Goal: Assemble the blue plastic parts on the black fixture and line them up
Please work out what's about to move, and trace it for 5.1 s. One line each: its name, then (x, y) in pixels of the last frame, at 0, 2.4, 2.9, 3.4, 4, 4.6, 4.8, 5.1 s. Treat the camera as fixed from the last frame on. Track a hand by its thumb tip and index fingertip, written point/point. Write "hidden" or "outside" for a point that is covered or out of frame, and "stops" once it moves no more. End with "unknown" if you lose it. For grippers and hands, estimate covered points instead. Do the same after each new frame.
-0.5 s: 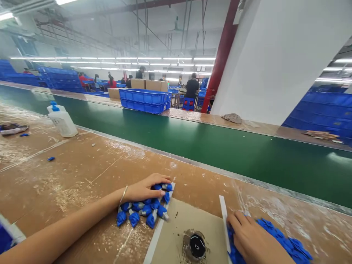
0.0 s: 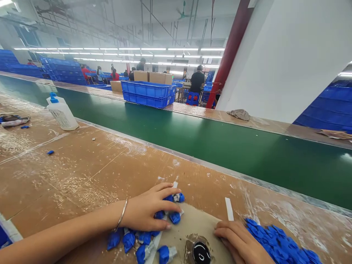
blue and white plastic part: hidden (177, 250) outside (171, 249) (142, 213) (124, 190) stops
blue and white plastic part: (167, 254) (167, 254) (167, 254) (167, 254) (167, 254) (170, 260) (165, 256) (162, 234)
left hand: (167, 230)/(181, 214) (188, 252)/(183, 244) outside/(190, 258) outside/(177, 245) (149, 207)/(150, 200) outside/(176, 259) outside/(176, 255) (162, 230)/(164, 229)

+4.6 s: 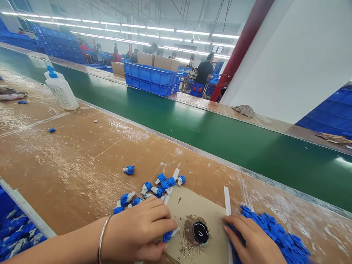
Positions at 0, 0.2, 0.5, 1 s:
blue and white plastic part: (169, 234) (167, 230) (165, 211) (175, 201)
left hand: (162, 240)/(177, 233) (159, 239)/(178, 229) (167, 207)/(168, 207) (175, 188)/(182, 198)
right hand: (227, 226)/(223, 222) (228, 225)/(225, 220) (234, 222)/(228, 223) (224, 231)/(215, 219)

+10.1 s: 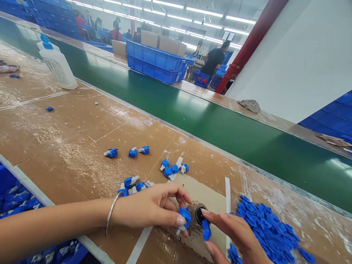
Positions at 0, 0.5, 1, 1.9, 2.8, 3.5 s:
blue and white plastic part: (184, 219) (187, 234) (180, 215) (133, 155) stops
blue and white plastic part: hidden hidden hidden (162, 192) (169, 192) (172, 193)
flat blue plastic cap: hidden hidden hidden (232, 217) (217, 211) (218, 213)
left hand: (192, 226)/(189, 208) (196, 243)/(188, 220) (190, 226)/(178, 206) (165, 201)/(167, 192) (166, 196)/(171, 190) (171, 198)/(173, 192)

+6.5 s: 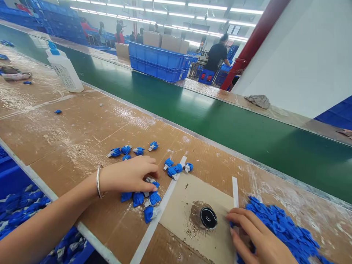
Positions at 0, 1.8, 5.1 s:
blue and white plastic part: (152, 183) (167, 177) (133, 154)
flat blue plastic cap: (232, 226) (210, 224) hidden
left hand: (156, 186)/(158, 180) (172, 184)/(177, 181) (150, 220)/(158, 205)
right hand: (237, 225)/(229, 218) (215, 233)/(211, 212) unknown

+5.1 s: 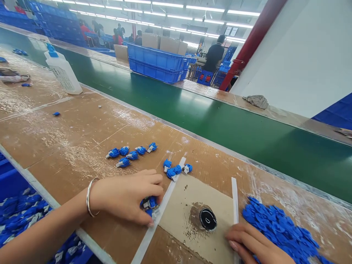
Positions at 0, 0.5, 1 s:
blue and white plastic part: (152, 202) (151, 205) (157, 212)
left hand: (149, 223)/(157, 207) (148, 218)/(164, 206) (155, 214)/(167, 210)

